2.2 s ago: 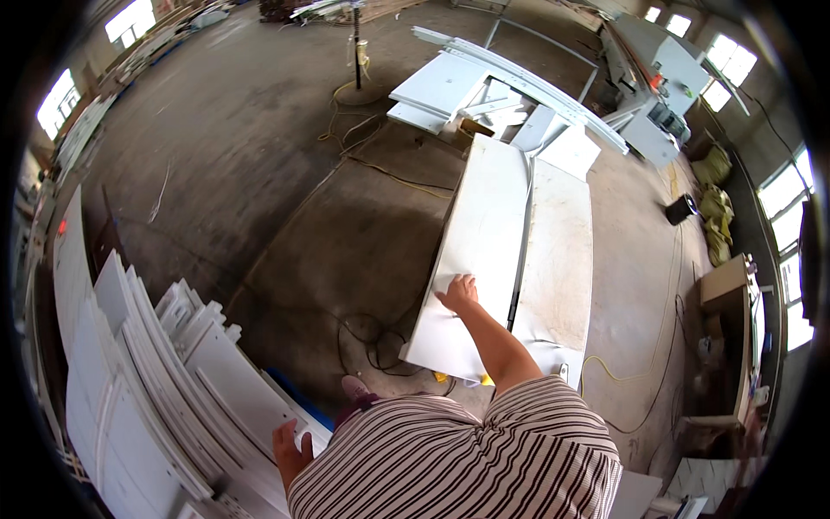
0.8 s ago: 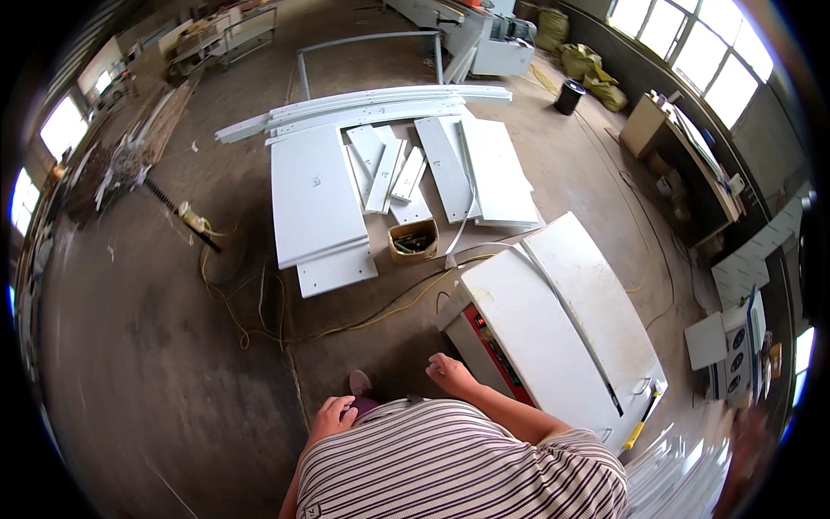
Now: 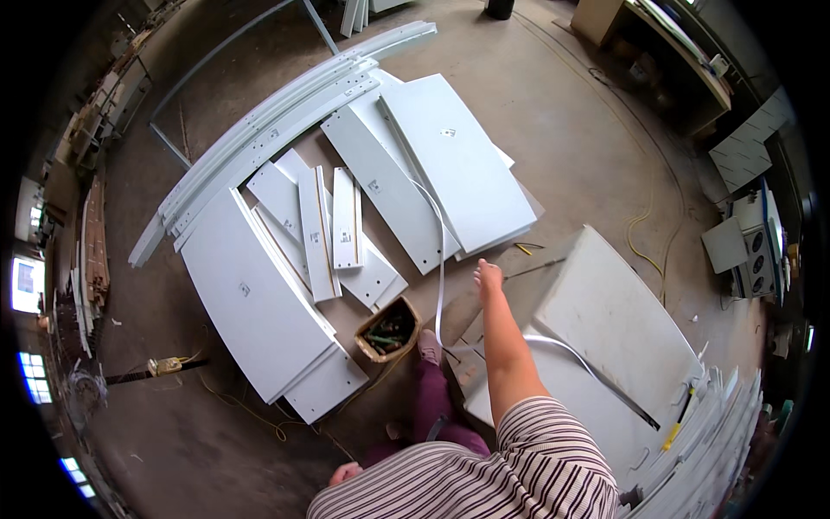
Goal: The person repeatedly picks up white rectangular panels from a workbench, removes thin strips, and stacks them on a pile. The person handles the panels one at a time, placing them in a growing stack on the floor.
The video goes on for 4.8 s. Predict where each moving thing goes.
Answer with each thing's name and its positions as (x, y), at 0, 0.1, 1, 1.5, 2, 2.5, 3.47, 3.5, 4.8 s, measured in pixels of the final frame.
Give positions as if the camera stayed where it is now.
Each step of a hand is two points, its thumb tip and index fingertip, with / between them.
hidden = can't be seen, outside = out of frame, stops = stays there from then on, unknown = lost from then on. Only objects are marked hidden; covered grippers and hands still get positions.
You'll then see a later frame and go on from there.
stack of white rectangular panels: (459, 161) (459, 161) (460, 169) (471, 201) (450, 287) (463, 340) (610, 408) (610, 410) (602, 409)
left hand: (357, 464)/(358, 460) (358, 459)/(359, 457) (374, 359)/(380, 356) (425, 264)/(422, 265) (389, 371)/(389, 365) (381, 454)/(384, 439) (519, 479)/(524, 459) (525, 480)/(532, 460) (568, 444)/(561, 443)
right hand: (480, 258)/(478, 264) (490, 254)/(489, 262) (466, 250)/(471, 253) (437, 300)/(437, 301) (504, 273)/(499, 292) (529, 340)/(524, 350) (591, 476)/(600, 471) (588, 480)/(599, 475) (591, 494)/(583, 493)

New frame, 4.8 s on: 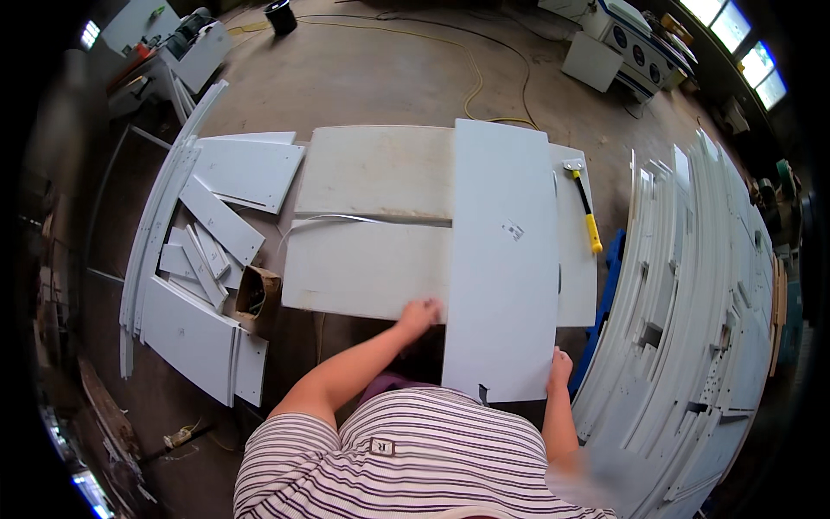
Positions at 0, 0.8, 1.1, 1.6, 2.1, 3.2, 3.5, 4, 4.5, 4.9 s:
stack of white rectangular panels: (503, 259) (496, 255) (496, 255) (496, 255) (496, 255) (493, 246) (499, 255) (483, 248) (490, 252) (492, 254)
thin white plastic strap: (344, 218) (492, 183) (537, 194) (550, 227) (530, 218) (504, 222) (514, 229) (502, 222) stops
left hand: (438, 305)/(437, 309) (480, 305)/(462, 323) (409, 256)/(407, 287) (448, 253)/(437, 280) (390, 291)/(388, 286) (417, 340)/(411, 332) (446, 375)/(436, 383) (447, 360)/(437, 371) (435, 367)/(432, 379) (433, 366)/(444, 373)
right hand: (555, 347)/(548, 352) (495, 225)/(496, 199) (588, 227)/(588, 222) (586, 226)/(581, 223) (569, 216)/(565, 216) (544, 349)/(534, 354) (546, 347)/(537, 351) (536, 335)/(527, 339) (543, 351)/(533, 352) (538, 341)/(535, 346)

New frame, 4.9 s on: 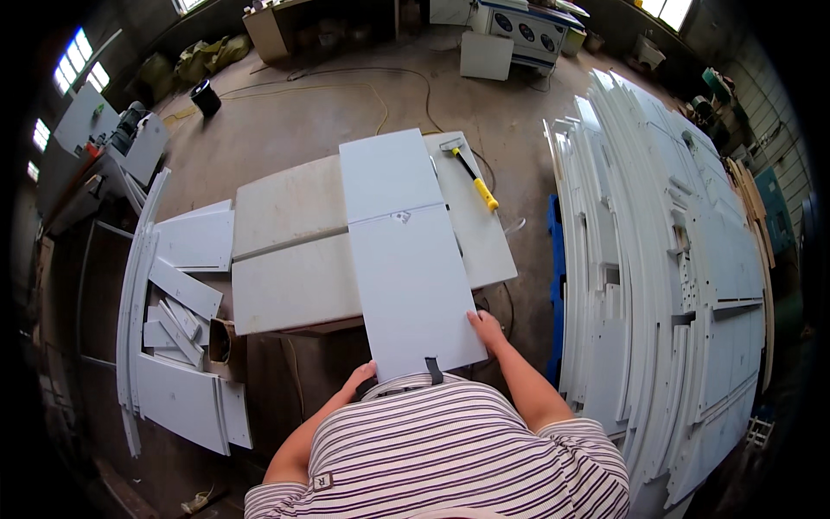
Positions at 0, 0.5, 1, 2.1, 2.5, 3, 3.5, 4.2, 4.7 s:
stack of white rectangular panels: (409, 250) (408, 259) (398, 258) (360, 278) (573, 219) (725, 230) (753, 238) (720, 179) (728, 185)
thin white plastic strap: (396, 213) (395, 211) (384, 204) (375, 266) (627, 216) (714, 227) (750, 234) (740, 187) (743, 192)
left hand: (371, 359)/(388, 366) (366, 365)/(369, 380) (338, 365)/(356, 365) (200, 365)/(221, 351) (343, 253)/(366, 242) (621, 137)/(611, 142) (708, 176)/(702, 180) (664, 121)/(664, 129) (669, 128)/(665, 123)
right hand: (470, 312)/(473, 319) (475, 313)/(470, 320) (466, 308)/(463, 315) (399, 308)/(394, 300) (598, 269)/(592, 257) (717, 259)/(710, 260) (736, 249)/(731, 252) (724, 199)/(718, 200) (736, 190)/(735, 196)

